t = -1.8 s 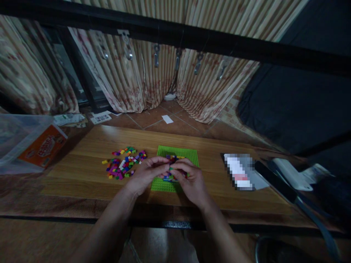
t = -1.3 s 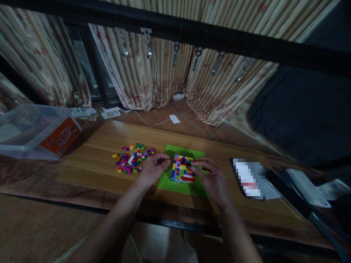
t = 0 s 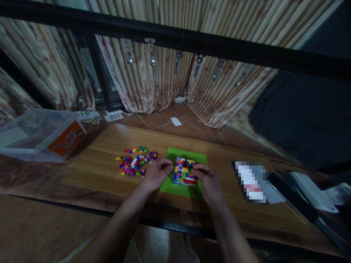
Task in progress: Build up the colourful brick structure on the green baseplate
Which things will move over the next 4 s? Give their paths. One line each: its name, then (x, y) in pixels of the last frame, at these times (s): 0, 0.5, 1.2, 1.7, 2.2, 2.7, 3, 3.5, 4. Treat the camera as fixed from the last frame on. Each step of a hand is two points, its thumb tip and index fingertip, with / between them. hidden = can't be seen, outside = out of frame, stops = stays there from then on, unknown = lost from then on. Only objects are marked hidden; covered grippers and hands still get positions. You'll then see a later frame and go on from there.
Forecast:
small red-orange brick: hidden hidden hidden (163, 160) (182, 167) (183, 165) (196, 162) (189, 167) (188, 167)
left hand: (173, 167)/(174, 166) (157, 165)/(162, 161) (154, 166)/(157, 166) (165, 162)/(166, 164) (183, 171)/(183, 168) (184, 169)/(183, 167) (177, 164)/(176, 164) stops
right hand: (192, 170)/(195, 169) (191, 170)/(195, 169) (192, 167)/(193, 166) (197, 163)/(195, 163) (184, 169)/(180, 166) (186, 168)/(183, 166) (198, 164)/(196, 164) (191, 168)/(190, 169) (191, 167)/(189, 168)

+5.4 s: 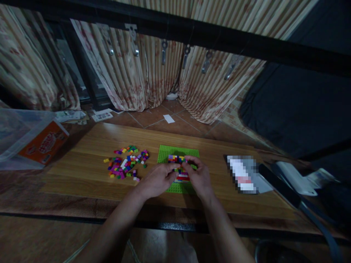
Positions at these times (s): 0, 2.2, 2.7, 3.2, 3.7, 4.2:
left hand: (178, 173)/(185, 169) (176, 173)/(181, 168) (143, 167)/(148, 167) (155, 166)/(159, 166) (177, 166)/(181, 165) (178, 165)/(181, 163)

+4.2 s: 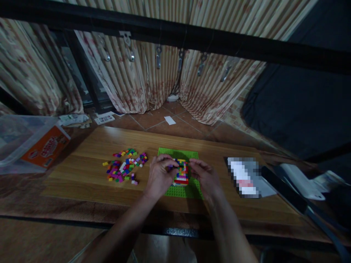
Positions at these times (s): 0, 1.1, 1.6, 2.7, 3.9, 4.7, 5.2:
left hand: (176, 169)/(179, 166) (175, 170)/(176, 163) (146, 180)/(150, 175) (162, 172)/(164, 173) (171, 172)/(176, 171) (172, 174)/(177, 173) (169, 173)/(174, 173)
right hand: (190, 162)/(191, 161) (179, 165)/(184, 159) (181, 164)/(185, 160) (186, 161)/(186, 158) (177, 168)/(174, 170) (178, 165)/(183, 157) (177, 165)/(182, 158)

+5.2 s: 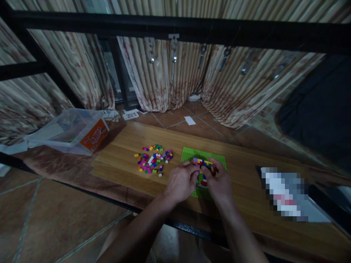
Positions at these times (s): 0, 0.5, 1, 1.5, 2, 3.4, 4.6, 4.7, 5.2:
long white brick: (151, 159) hidden hidden hidden hidden (196, 165) stops
left hand: (197, 171)/(201, 172) (149, 160)/(150, 158) (150, 160)/(152, 160) (152, 158)/(152, 158) (152, 159)/(154, 159) (199, 168)/(197, 165) (196, 166)/(195, 166) stops
right hand: (204, 166)/(208, 159) (209, 164)/(211, 159) (213, 162)/(213, 160) (219, 162)/(217, 160) (219, 161)/(216, 159) (201, 169)/(197, 166) (206, 166)/(209, 160) stops

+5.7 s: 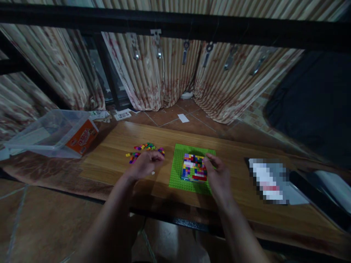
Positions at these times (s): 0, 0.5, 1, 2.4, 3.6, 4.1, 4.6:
small pale pink brick: (153, 172) (154, 172) (182, 165) (185, 162) hidden hidden hidden
left hand: (165, 164)/(166, 164) (150, 174)/(155, 175) (181, 168)/(183, 169) (185, 166)/(185, 167) (150, 156)/(152, 157) (147, 154)/(149, 153) (181, 160)/(181, 157)
right hand: (205, 158)/(204, 155) (204, 158)/(203, 156) (205, 156)/(204, 155) (187, 161)/(195, 154) (200, 157)/(200, 155) (202, 158)/(202, 154) (192, 165)/(189, 158)

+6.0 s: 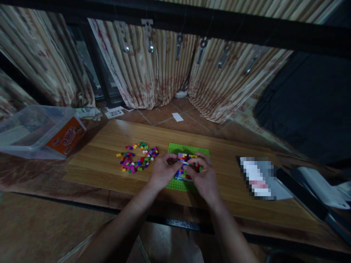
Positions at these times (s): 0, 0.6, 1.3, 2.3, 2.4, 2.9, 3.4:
left hand: (183, 163)/(179, 160) (183, 163)/(180, 160) (180, 164)/(180, 162) (137, 157)/(144, 152) (136, 157)/(145, 154) (140, 148)/(147, 146) (182, 162)/(181, 159)

